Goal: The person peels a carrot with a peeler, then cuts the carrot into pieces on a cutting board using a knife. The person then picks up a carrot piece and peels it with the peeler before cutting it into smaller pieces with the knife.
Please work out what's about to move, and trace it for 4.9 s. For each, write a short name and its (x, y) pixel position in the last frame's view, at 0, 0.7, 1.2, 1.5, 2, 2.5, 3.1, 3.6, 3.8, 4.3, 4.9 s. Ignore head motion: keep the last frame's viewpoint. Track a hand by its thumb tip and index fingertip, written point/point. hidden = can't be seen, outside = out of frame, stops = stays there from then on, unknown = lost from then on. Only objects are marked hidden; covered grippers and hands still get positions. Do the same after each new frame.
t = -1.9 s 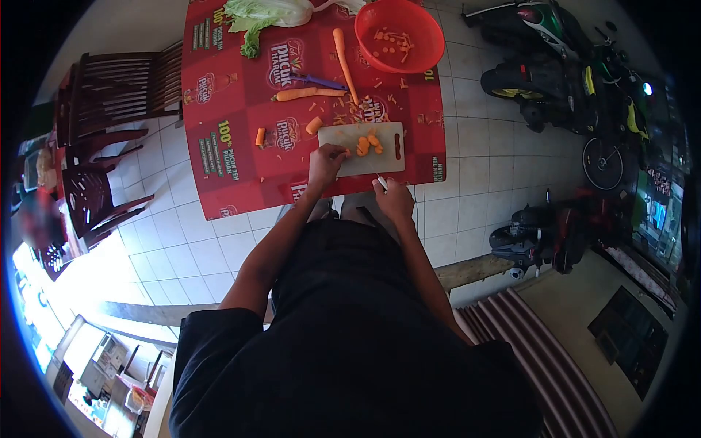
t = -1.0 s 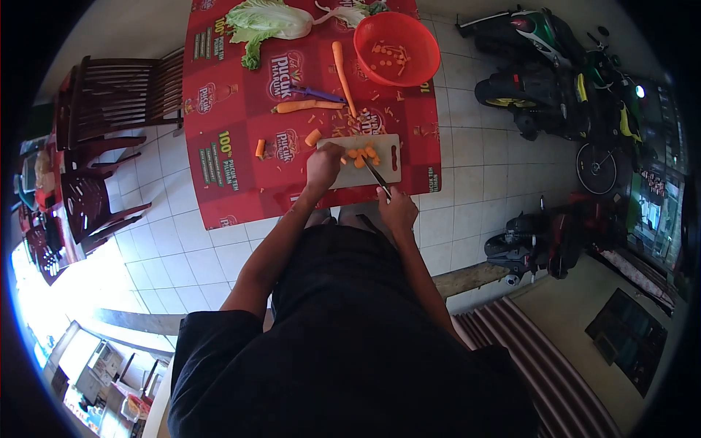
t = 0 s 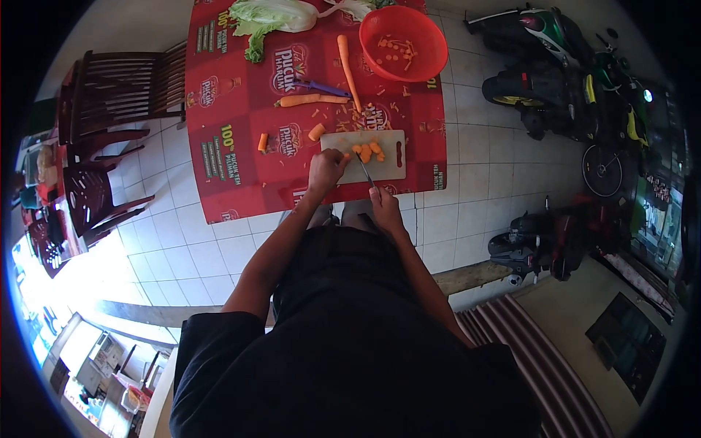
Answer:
left hand: (348, 158)/(343, 157) (346, 156)/(344, 149) (350, 164)/(347, 152) (352, 164)/(348, 152) (353, 157)/(350, 151) (351, 158)/(349, 153) (353, 157)/(345, 141) (353, 157)/(344, 138) (353, 157)/(343, 138) (350, 160)/(346, 149) (354, 162)/(353, 154)

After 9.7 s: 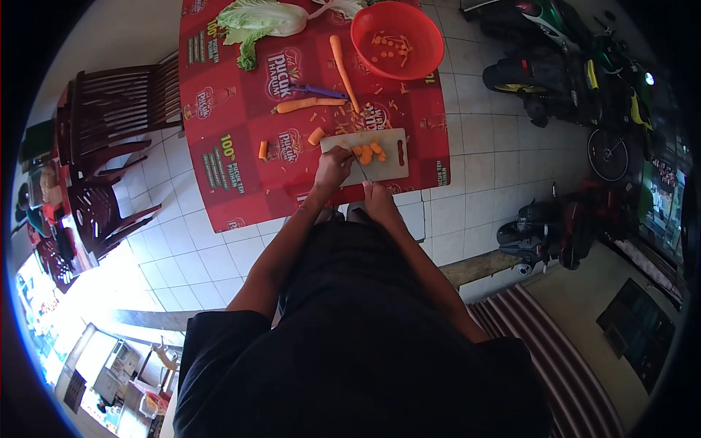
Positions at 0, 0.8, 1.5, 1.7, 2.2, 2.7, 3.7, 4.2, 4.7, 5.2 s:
kitchen knife: (363, 173) (368, 177) (374, 185) (381, 182) (392, 171) (400, 160) (409, 130) (412, 134) (407, 153) (401, 146)
left hand: (353, 158)/(352, 153) (350, 154)/(347, 150) (346, 155)/(343, 151) (349, 157)/(345, 153) (363, 160)/(358, 152) (363, 157)/(361, 155) (350, 158)/(319, 161) (337, 153)/(330, 157) (332, 147)/(331, 149) (324, 146)/(325, 150)
right hand: (365, 181)/(369, 188) (370, 185)/(375, 192) (375, 188)/(380, 194) (382, 187)/(385, 194) (392, 181)/(395, 184) (405, 173)/(408, 176) (407, 142)/(411, 150) (409, 143)/(412, 152) (420, 163)/(430, 162) (413, 154)/(422, 153)

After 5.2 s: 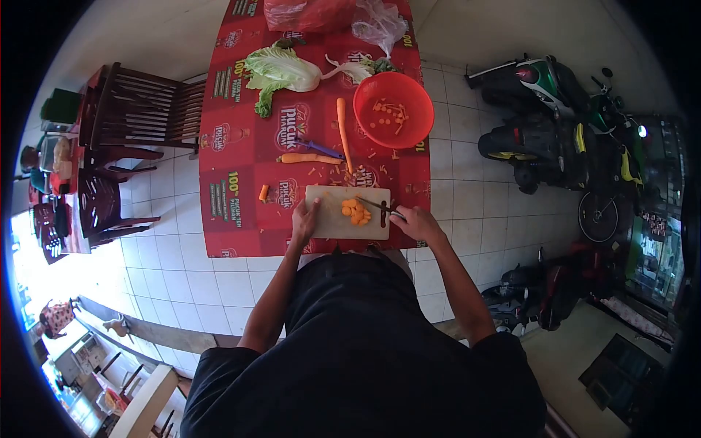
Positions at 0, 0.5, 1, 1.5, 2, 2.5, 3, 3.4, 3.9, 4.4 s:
kitchen knife: (383, 208) (391, 199) (395, 200) (396, 200) (365, 196) (381, 197) (386, 193) (383, 165) (402, 126) (402, 144)
white cutting board: (347, 212) (348, 212) (346, 211) (347, 212) (353, 215) (353, 212) (350, 200) (357, 144) (367, 119) (364, 117)
pile of carrot slices: (356, 211) (357, 212) (355, 210) (356, 210) (363, 215) (363, 212) (360, 197) (366, 139) (393, 113) (390, 111)
left hand: (317, 199)/(317, 202) (319, 197)/(318, 199) (318, 197)/(317, 200) (317, 198)/(317, 200) (320, 195)/(322, 200) (318, 193)/(322, 198) (311, 187)/(319, 189) (309, 144)/(318, 143) (339, 114)/(335, 120) (338, 112)/(332, 118)
right hand: (392, 216)/(401, 215) (396, 208)/(406, 210) (403, 212)/(413, 215) (401, 210)/(411, 213) (375, 201)/(383, 200) (389, 204)/(397, 203) (395, 206)/(403, 208) (394, 187)/(400, 186) (405, 135)/(408, 140) (401, 146)/(405, 150)

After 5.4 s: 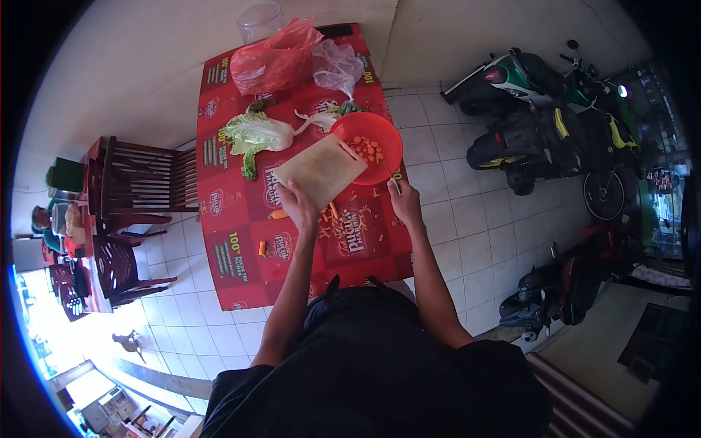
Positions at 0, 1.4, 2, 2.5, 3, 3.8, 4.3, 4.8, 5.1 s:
kitchen knife: (392, 178) (378, 229) (376, 257) (373, 261) (371, 260) (365, 257) (355, 269) (352, 274) (352, 275)
white cutting board: (321, 172) (342, 264) stops
short carrot chunk: (263, 249) (263, 249) (264, 242) (261, 262) (336, 263) stops
left hand: (290, 180)/(291, 180) (309, 261)/(306, 261) (264, 246)/(262, 240) (250, 267)/(259, 258) (338, 265)/(336, 261) (341, 263)/(339, 259) (338, 266)/(339, 262) stops
right hand: (390, 180)/(395, 186) (377, 245)/(379, 249) (372, 267)/(378, 273) (371, 270)/(371, 276) (371, 269)/(371, 276) (372, 270)/(375, 274) (359, 283)/(363, 286) (355, 287)/(359, 288) (355, 288)/(359, 284)

